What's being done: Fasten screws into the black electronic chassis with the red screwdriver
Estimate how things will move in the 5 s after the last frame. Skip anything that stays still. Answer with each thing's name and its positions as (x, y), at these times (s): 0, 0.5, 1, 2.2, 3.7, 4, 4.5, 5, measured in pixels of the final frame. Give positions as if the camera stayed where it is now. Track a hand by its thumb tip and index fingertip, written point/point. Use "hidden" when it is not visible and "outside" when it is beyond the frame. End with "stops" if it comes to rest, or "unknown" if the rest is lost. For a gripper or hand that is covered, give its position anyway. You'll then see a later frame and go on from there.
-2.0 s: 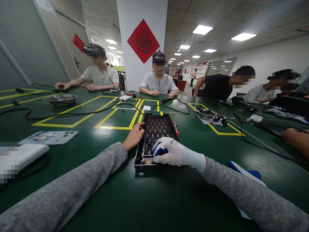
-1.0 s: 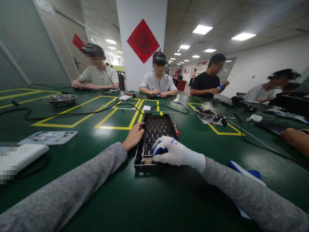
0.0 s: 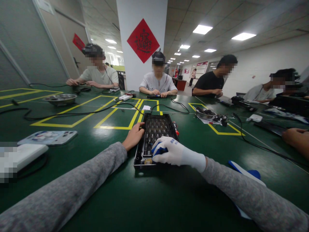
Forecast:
red and black screwdriver: (177, 133) (177, 133) (177, 133) (177, 133) (177, 133) (177, 133) (183, 136) (175, 120)
right hand: (155, 160)/(155, 159) (155, 160)/(155, 158) (154, 160)/(155, 159) (156, 159)/(155, 158) (172, 114)/(173, 129) (170, 116)/(174, 125) (177, 126)/(181, 127) (172, 116)/(171, 118)

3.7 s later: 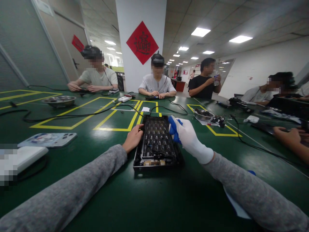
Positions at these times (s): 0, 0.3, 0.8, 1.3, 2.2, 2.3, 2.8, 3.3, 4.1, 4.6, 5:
red and black screwdriver: (175, 135) (175, 135) (181, 137) (173, 122) (172, 123) (172, 123) (172, 123) (173, 123) (179, 132) stops
left hand: (141, 132)/(144, 125) (141, 132)/(144, 125) (141, 132)/(144, 125) (144, 133)/(147, 126) (150, 138)/(148, 138) (150, 138)/(148, 138) (149, 138)/(148, 138) (149, 138)/(147, 138) (147, 136)/(147, 136) (146, 133)/(148, 132) (147, 133)/(149, 133)
right hand: (170, 117)/(171, 131) (169, 118)/(172, 127) (176, 128)/(180, 129) (171, 118)/(170, 120) (173, 120)/(172, 120) (174, 119)/(172, 120) (172, 120)/(171, 120) (175, 119)/(174, 119) (176, 130)/(179, 136) (153, 129)/(153, 128) (157, 126)/(157, 131)

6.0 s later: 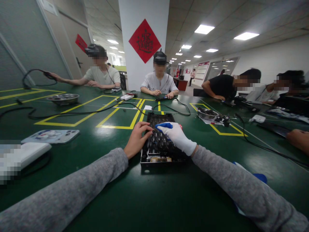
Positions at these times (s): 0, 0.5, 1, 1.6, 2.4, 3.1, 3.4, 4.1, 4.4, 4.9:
left hand: (152, 132)/(153, 131) (152, 132)/(154, 132) (153, 132)/(153, 134) (152, 133)/(153, 135) (144, 128)/(149, 138) (144, 128)/(151, 139) (144, 128)/(151, 139) (145, 128)/(151, 139) (145, 128)/(151, 141) (151, 131)/(141, 138)
right hand: (158, 128)/(158, 127) (156, 132)/(156, 133) (156, 130)/(157, 132) (157, 131)/(155, 131) (156, 156)/(155, 158) (157, 154)/(152, 156) (156, 151)/(150, 157) (156, 153)/(150, 159) (157, 152)/(152, 157) (156, 130)/(156, 135)

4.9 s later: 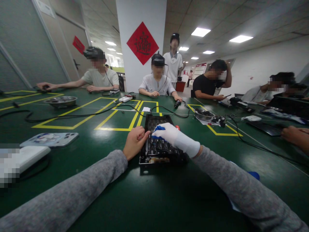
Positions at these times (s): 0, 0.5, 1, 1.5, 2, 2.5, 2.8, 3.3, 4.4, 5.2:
red and black screwdriver: (179, 129) (179, 129) (183, 138) (182, 113) (174, 116) (162, 120) (166, 120) (160, 120) stops
left hand: (149, 133)/(140, 140) (149, 132)/(140, 138) (147, 135)/(141, 138) (146, 133)/(142, 135) (155, 142)/(156, 146) (155, 146)/(157, 147) (156, 148)/(157, 148) (155, 148)/(155, 148) stops
right hand: (154, 132)/(155, 136) (176, 126)/(181, 129) (177, 131)/(183, 135) (181, 108)/(179, 117) unknown

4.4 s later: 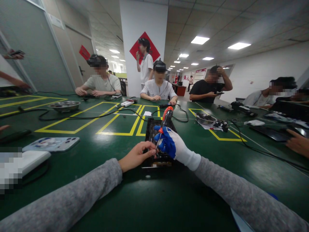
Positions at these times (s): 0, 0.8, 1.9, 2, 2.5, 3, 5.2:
left hand: (156, 152)/(157, 153) (156, 151)/(156, 153) (156, 152)/(156, 154) (157, 153)/(155, 153) (157, 153)/(155, 154) (156, 152)/(155, 155) (149, 137)/(143, 142)

